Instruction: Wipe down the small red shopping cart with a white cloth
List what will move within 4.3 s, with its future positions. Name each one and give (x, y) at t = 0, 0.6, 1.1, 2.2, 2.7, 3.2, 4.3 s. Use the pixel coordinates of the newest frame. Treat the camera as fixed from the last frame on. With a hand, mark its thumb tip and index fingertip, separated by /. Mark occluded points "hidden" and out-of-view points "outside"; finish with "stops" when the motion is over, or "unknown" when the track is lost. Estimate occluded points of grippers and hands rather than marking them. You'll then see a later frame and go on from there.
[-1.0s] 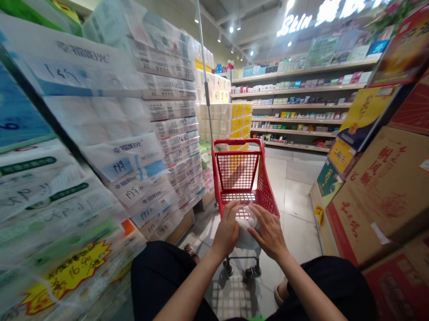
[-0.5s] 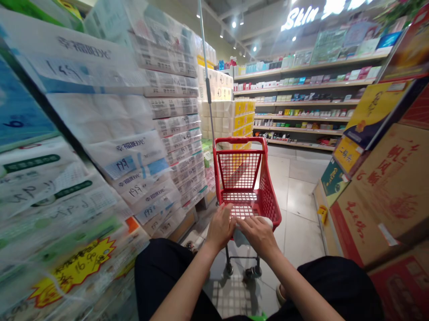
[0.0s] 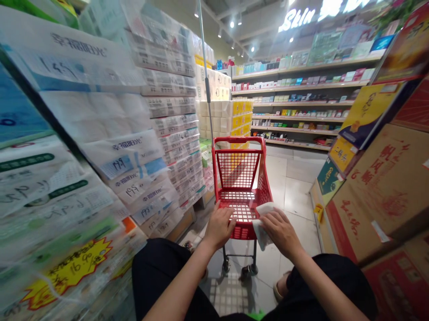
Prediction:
small red shopping cart: (241, 187) (244, 185) (242, 187) (254, 192) (256, 192) (250, 190) (237, 191)
white cloth: (265, 223) (246, 227) (236, 226) (247, 234) (235, 205) (247, 212) (201, 183)
left hand: (235, 217)/(237, 213) (237, 219)/(236, 209) (257, 228)/(260, 221) (259, 240)/(260, 237) (241, 203)/(244, 205) (259, 209)/(257, 209) (220, 191)/(218, 185)
right hand: (263, 224)/(260, 220) (244, 227)/(235, 218) (268, 223)/(263, 223) (270, 232)/(264, 234) (273, 232)/(272, 238) (275, 221)/(277, 225) (266, 217)/(272, 224)

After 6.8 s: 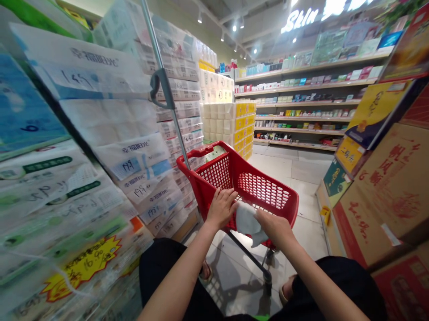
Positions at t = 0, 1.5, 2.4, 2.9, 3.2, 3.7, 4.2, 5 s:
white cloth: (251, 222) (235, 207) (194, 179) (236, 208) (201, 183) (204, 186) (245, 213) (243, 214)
left hand: (238, 203)/(239, 194) (257, 217)/(260, 212) (206, 187)/(214, 181) (247, 215)/(257, 206) (214, 190)/(219, 183) (219, 191)/(223, 190) (262, 223)/(268, 209) (264, 230)/(252, 211)
right hand: (257, 217)/(260, 219) (269, 210)/(268, 216) (263, 213)/(268, 223) (266, 212)/(269, 221) (266, 212)/(270, 222) (265, 212)/(269, 221) (267, 210)/(268, 218) (261, 207)/(260, 213)

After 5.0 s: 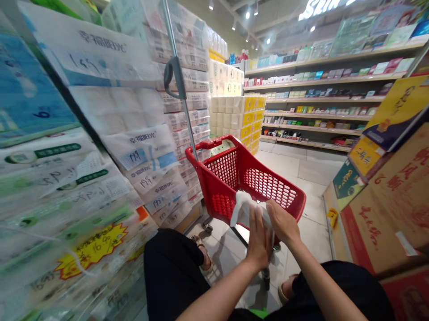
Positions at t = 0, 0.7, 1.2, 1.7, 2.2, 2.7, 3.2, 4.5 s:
white cloth: (248, 211) (251, 221) (223, 201) (249, 216) (234, 203) (246, 209) (259, 215) (255, 209)
left hand: (270, 229)/(258, 209) (259, 215)/(258, 204) (231, 194)/(231, 193) (263, 218)/(258, 207) (239, 199)/(237, 194) unknown
right hand: (268, 205)/(266, 211) (264, 206)/(265, 212) (263, 206)/(265, 213) (264, 203)/(268, 212) (267, 202)/(272, 211) (267, 201)/(272, 210) (271, 200)/(274, 206) (271, 201)/(276, 208)

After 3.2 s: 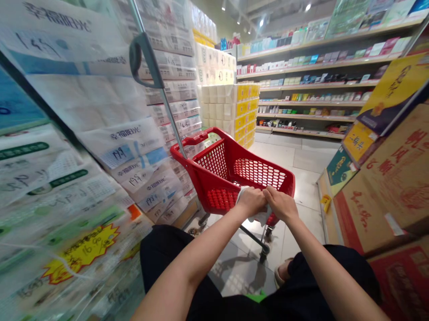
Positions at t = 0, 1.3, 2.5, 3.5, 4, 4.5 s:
white cloth: (253, 207) (249, 201) (232, 191) (226, 188) (250, 201) (258, 203)
left hand: (266, 206)/(264, 200) (257, 204)/(253, 193) (240, 188)/(234, 185) (232, 182)/(228, 182) (257, 195)/(248, 191) (265, 195)/(261, 193)
right hand: (264, 191)/(267, 197) (265, 192)/(270, 199) (268, 190)/(272, 198) (271, 190)/(275, 198) (272, 190)/(276, 198) (277, 191)/(280, 198)

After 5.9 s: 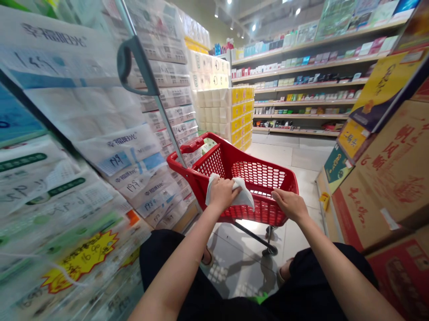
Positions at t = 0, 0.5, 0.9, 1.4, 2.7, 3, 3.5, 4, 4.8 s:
white cloth: (233, 193) (262, 205) (246, 204) (229, 197) (253, 202) (276, 205) (251, 198) (266, 200) (295, 199)
left hand: (241, 187)/(234, 187) (267, 191)/(261, 185) (231, 186)/(228, 188) (231, 184)/(228, 177) (241, 196)/(239, 183) (240, 195)/(237, 182) (238, 198)/(236, 181) (229, 195)/(230, 187) (234, 191)/(228, 190)
right hand: (272, 193)/(276, 199) (272, 192)/(271, 181) (250, 199)/(252, 195) (234, 190)/(235, 191) (256, 202)/(259, 194) (280, 204)/(285, 202) (254, 195)/(256, 195) (275, 205)/(276, 204) (303, 203)/(296, 198)

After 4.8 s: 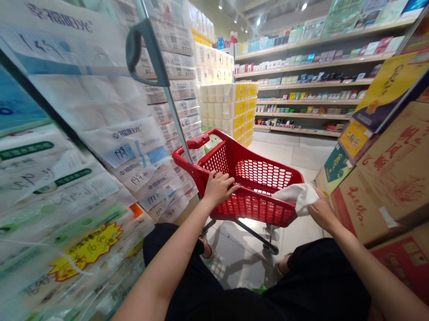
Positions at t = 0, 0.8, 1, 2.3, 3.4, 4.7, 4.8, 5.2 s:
small red shopping cart: (239, 177) (245, 181) (246, 180) (245, 179) (246, 179) (245, 178) (246, 177) (249, 178)
white cloth: (298, 196) (247, 190) (243, 197) (218, 183) (235, 190) (235, 189) (243, 192) (252, 194)
left hand: (240, 186)/(233, 186) (242, 186)/(240, 180) (241, 186)/(242, 178) (233, 189)/(238, 180) (241, 192)/(246, 184) (240, 186)/(237, 187) (249, 189)/(247, 189) (250, 193)/(263, 186)
right hand: (306, 201)/(299, 195) (240, 193)/(237, 186) (247, 195)/(243, 185) (268, 195)/(270, 194) (268, 196)/(271, 197) (268, 195)/(270, 196) (268, 195)/(271, 196) (276, 194)/(279, 197)

